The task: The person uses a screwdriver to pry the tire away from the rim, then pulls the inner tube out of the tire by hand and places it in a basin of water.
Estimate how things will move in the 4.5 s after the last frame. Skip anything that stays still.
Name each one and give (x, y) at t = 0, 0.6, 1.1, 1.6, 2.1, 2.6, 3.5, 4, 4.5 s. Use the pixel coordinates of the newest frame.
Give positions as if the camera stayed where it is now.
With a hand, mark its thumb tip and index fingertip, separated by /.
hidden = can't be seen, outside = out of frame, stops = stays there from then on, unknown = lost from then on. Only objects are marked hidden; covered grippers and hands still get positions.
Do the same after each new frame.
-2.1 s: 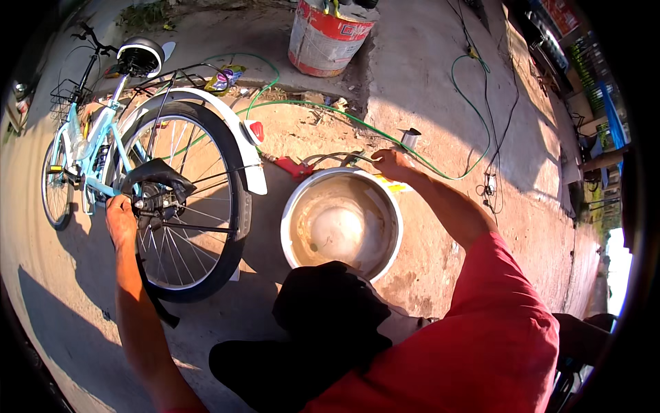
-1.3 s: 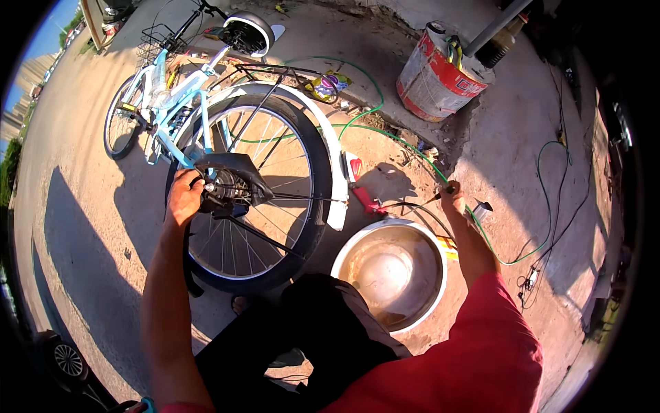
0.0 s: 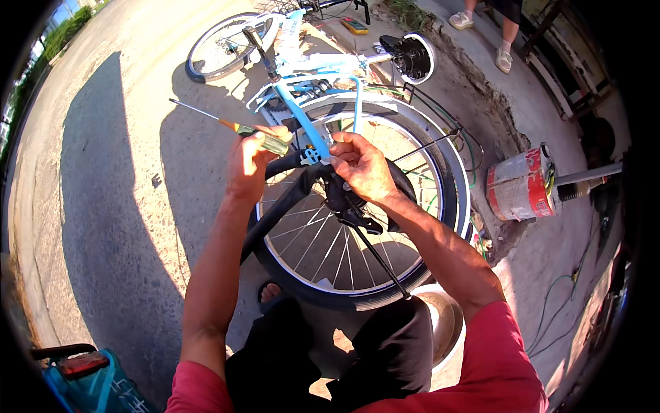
green-handled screwdriver: (237, 127) (301, 167) (297, 171) (289, 141) (316, 133) (320, 124) (338, 105) (324, 134) (320, 137)
black rubber inner tube: (322, 168) (319, 173) (315, 172) (328, 167) (329, 173) (336, 161) (340, 158) (341, 166) (340, 164)
left hand: (263, 135)/(277, 130) (306, 184)/(293, 185) (303, 184)/(290, 181) (283, 126)/(299, 133) (322, 132)/(320, 130) (330, 137)/(327, 132) (352, 112)/(356, 108) (336, 139)/(339, 136) (332, 141)/(333, 134)
right hand: (332, 160)/(333, 136) (336, 165)/(335, 151) (322, 164)/(330, 149) (335, 165)/(345, 149) (334, 167)/(343, 149) (345, 161)/(355, 142) (350, 165)/(362, 141) (344, 170)/(358, 144) (349, 161)/(361, 132)

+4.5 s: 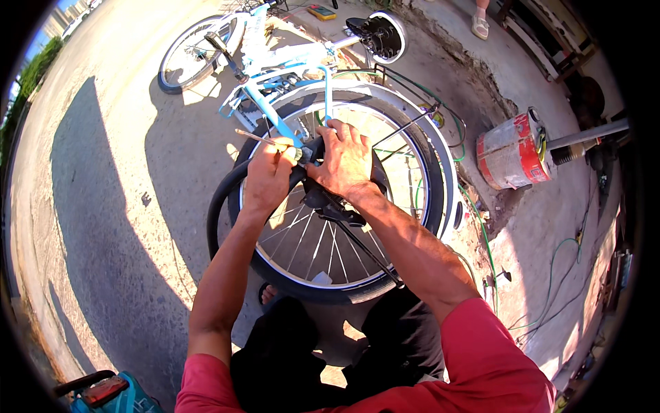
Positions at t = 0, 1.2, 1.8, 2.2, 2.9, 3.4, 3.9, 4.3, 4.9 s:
green-handled screwdriver: (275, 145) (265, 129) (268, 151) (262, 144) (247, 141) (261, 156) (233, 149) (251, 163) (243, 141)
black rubber inner tube: (303, 167) (304, 163) (297, 165) (298, 165) (299, 165) (295, 166) (297, 165) (292, 174) (290, 162)
left hand: (288, 147)/(290, 139) (284, 128)/(290, 122) (277, 151)/(280, 145) (274, 145)/(278, 139) (263, 136)/(270, 127) (275, 155)/(277, 149) (250, 137)/(256, 127) (266, 156)/(269, 148) (260, 130)/(265, 124)
right hand: (312, 163)/(321, 130) (312, 171)/(320, 145) (304, 169)/(312, 142) (302, 169)/(315, 144) (306, 169)/(318, 143) (303, 169)/(315, 146) (304, 169)/(317, 145) (300, 175)/(310, 148) (298, 166)/(307, 138)

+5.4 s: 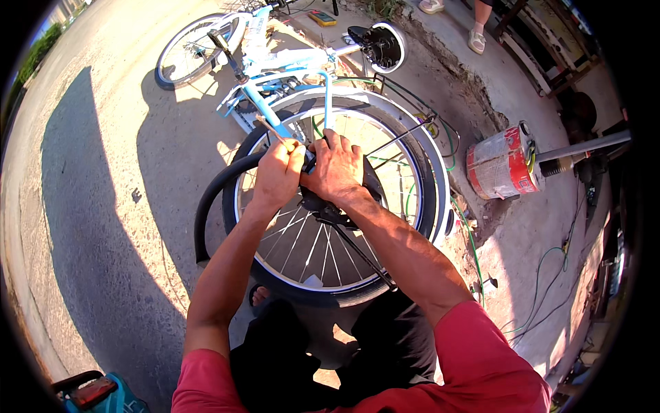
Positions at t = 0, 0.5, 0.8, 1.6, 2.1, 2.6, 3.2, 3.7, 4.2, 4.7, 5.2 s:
green-handled screwdriver: (284, 141) (271, 151) (279, 123) (280, 110) (276, 101) (304, 131) (309, 134) (272, 126) (247, 147) (269, 170) (275, 162)
black rubber inner tube: (305, 167) (299, 174) (296, 168) (303, 167) (297, 171) (310, 165) (316, 164) (303, 167) (296, 169) (287, 175) (291, 170)
left hand: (298, 148)/(297, 144) (285, 150)/(283, 146) (276, 109)/(288, 113) (289, 103)/(297, 106) (289, 100)/(293, 105) (315, 136)/(317, 136) (315, 131)/(317, 131) (289, 114)/(300, 109) (260, 145)/(264, 155) (278, 171)/(268, 177) (281, 162)/(273, 169)
right hand: (305, 172)/(315, 144) (308, 171)/(315, 149) (311, 166)/(319, 148) (316, 165)/(327, 146) (311, 169)/(320, 150) (311, 167)/(324, 145) (314, 168)/(326, 145) (316, 168)/(328, 145) (309, 170)/(320, 148) (300, 172)/(310, 148) (294, 165)/(305, 147)

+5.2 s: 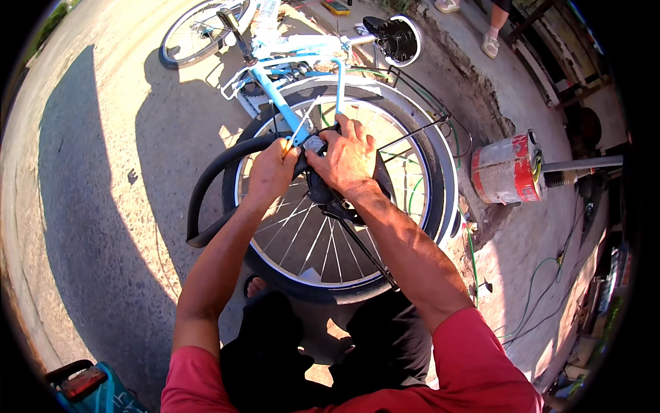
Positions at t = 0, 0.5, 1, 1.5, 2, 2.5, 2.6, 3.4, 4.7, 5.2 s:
green-handled screwdriver: (289, 147) (285, 126) (264, 114) (267, 117) (287, 132) (292, 122) (288, 116) (262, 107) (305, 106) (298, 103)
left hand: (296, 148)/(286, 154) (299, 126)/(300, 127) (283, 106)/(291, 103) (279, 115)/(290, 115) (299, 129)/(304, 128) (301, 116)/(304, 117) (301, 115)/(305, 118) (296, 104)/(301, 103) (327, 109)/(325, 108) (325, 99)/(326, 101)
right hand: (310, 152)/(323, 133) (314, 164)/(330, 139) (321, 156)/(338, 131) (319, 159)/(335, 131) (316, 162)/(333, 131) (318, 159)/(331, 129) (318, 158)/(332, 128) (318, 161)/(330, 130) (326, 160)/(337, 137) (331, 156)/(340, 134)

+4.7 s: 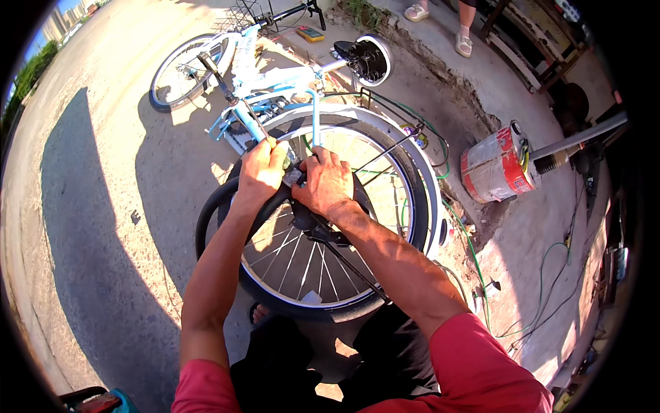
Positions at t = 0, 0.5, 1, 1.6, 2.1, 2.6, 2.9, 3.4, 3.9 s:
green-handled screwdriver: (268, 139) (260, 137) (256, 110) (266, 116) (276, 148) (256, 157) (255, 156) (255, 168) (193, 173)
black rubber inner tube: (288, 185) (290, 177) (289, 170) (290, 177) (294, 180) (296, 182) (295, 179) (289, 191) (287, 180)
left hand: (287, 139)/(287, 137) (282, 131)/(286, 132) (279, 121)/(285, 121) (285, 122)/(288, 125) (289, 147)/(291, 146) (276, 146)/(284, 141) (275, 145)/(283, 140) (268, 162)/(275, 162) (202, 165)/(214, 166)

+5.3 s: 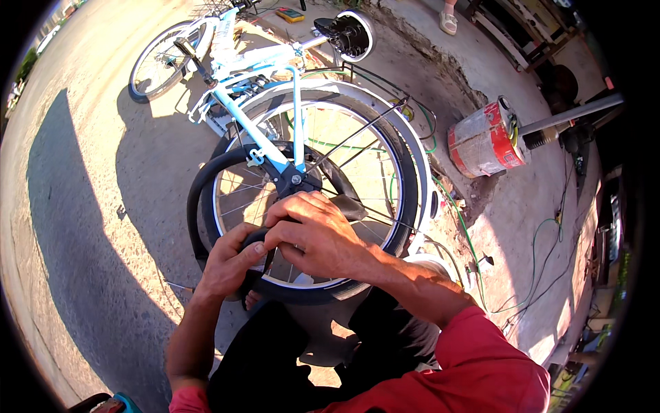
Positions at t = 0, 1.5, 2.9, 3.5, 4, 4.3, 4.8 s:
black rubber inner tube: (264, 235) (277, 321) (248, 322) stops
bicycle rear wheel with black tire: (305, 188) (288, 201) (276, 200) (270, 205) stops
left hand: (263, 244)/(268, 231) (203, 234)/(206, 237) (219, 278)/(244, 289) (195, 251)/(215, 252) (205, 266)/(225, 265) (198, 257)/(221, 260) (197, 253)/(216, 252)
right hand: (284, 247)/(274, 245) (318, 324)/(309, 303) (255, 305)/(264, 290) (303, 323)/(310, 297) (250, 310)/(265, 297) (279, 311)/(282, 294) (292, 321)/(303, 301)

